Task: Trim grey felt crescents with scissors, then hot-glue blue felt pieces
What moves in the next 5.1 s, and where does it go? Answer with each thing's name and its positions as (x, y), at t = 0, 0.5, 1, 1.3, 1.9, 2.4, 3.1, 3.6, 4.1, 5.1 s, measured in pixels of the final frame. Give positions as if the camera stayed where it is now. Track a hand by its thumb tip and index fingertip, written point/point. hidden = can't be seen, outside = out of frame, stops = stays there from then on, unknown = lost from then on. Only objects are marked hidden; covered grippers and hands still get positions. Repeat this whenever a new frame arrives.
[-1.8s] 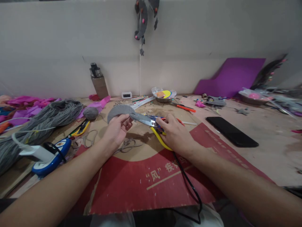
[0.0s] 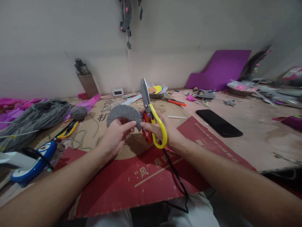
grey yarn-wrapped crescent: (124, 112) (118, 111) (102, 109) (99, 109) (99, 109) (100, 110) (101, 110) (104, 109) stops
scissors with yellow and red handles: (151, 115) (150, 114) (144, 121) (144, 123) (145, 124) (145, 124) (145, 122) (145, 123) (145, 124) (147, 121)
left hand: (138, 123)/(136, 120) (133, 120)/(129, 121) (118, 112)/(115, 112) (115, 111)/(112, 112) (117, 112)/(113, 112) (116, 112)/(113, 113) (116, 112)/(114, 113) stops
right hand: (139, 123)/(141, 113) (145, 124)/(143, 114) (147, 127)/(145, 118) (147, 125)/(146, 118) (147, 126)/(147, 122) (145, 127)/(147, 122) (147, 127)/(145, 119) (147, 127)/(147, 122) (147, 127)/(147, 123) (149, 126)/(145, 120)

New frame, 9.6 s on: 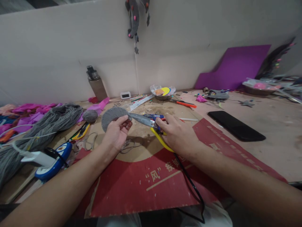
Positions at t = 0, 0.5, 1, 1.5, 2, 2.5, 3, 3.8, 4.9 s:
left hand: (128, 116)/(124, 116) (128, 117)/(124, 117) (128, 116)/(125, 117) (127, 115)/(123, 115) (129, 115)/(124, 116) (128, 116)/(125, 117) (128, 115)/(124, 116) (133, 118)/(131, 118) (125, 112)/(126, 115)

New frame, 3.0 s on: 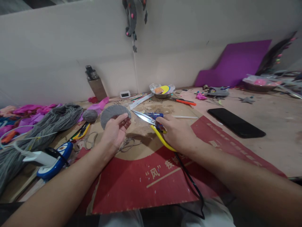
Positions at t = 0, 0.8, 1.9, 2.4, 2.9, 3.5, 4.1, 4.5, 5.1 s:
left hand: (128, 114)/(124, 115) (132, 117)/(130, 117) (124, 111)/(125, 114) (122, 110)/(124, 113) (122, 110)/(124, 114) (122, 113)/(123, 114) (124, 112)/(125, 113) (123, 112)/(122, 113) (124, 113)/(122, 114)
right hand: (160, 126)/(157, 123) (156, 127)/(156, 122) (159, 126)/(156, 122) (156, 127)/(156, 122) (158, 129)/(155, 124) (159, 127)/(156, 123) (162, 126)/(155, 119) (153, 130)/(154, 123) (157, 127)/(156, 122)

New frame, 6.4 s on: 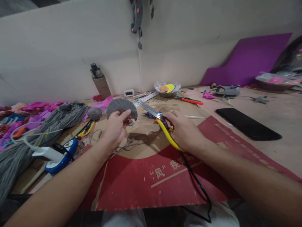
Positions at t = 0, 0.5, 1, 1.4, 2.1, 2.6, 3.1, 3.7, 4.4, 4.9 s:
grey yarn-wrapped crescent: (121, 105) (152, 120) (146, 125) (140, 125) (139, 126) (138, 125) (138, 125) (141, 128) stops
scissors with yellow and red handles: (160, 119) (164, 114) (162, 117) (160, 121) stops
left hand: (133, 111)/(129, 112) (155, 135)/(154, 133) (143, 115)/(138, 117) (138, 112)/(134, 114) (134, 114)/(133, 115) (134, 115)/(133, 116) (137, 115)/(134, 114) (139, 116)/(137, 115) stops
right hand: (164, 125)/(161, 117) (155, 122)/(156, 114) (154, 124)/(154, 114) (163, 125)/(160, 117) (162, 124)/(162, 120) (166, 124)/(161, 121) (164, 124)/(160, 117) (163, 122)/(162, 118) stops

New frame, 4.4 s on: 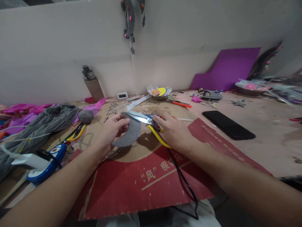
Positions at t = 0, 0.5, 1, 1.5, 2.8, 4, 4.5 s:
grey yarn-wrapped crescent: (133, 132) (134, 132) (135, 121) (139, 121) (130, 131) (143, 129) (129, 117)
scissors with yellow and red handles: (152, 124) (153, 124) (148, 127) (148, 125) (161, 116) (165, 111) (155, 120)
left hand: (132, 120)/(130, 119) (132, 120)/(131, 119) (138, 122)/(138, 119) (142, 126)/(136, 117) (119, 112)/(121, 111) (140, 129)/(139, 119) (126, 117)/(126, 111)
right hand: (155, 126)/(154, 122) (155, 127)/(153, 123) (143, 132)/(142, 126) (141, 134)/(140, 127) (148, 120)/(149, 113) (155, 117)/(157, 109) (155, 124)/(153, 113)

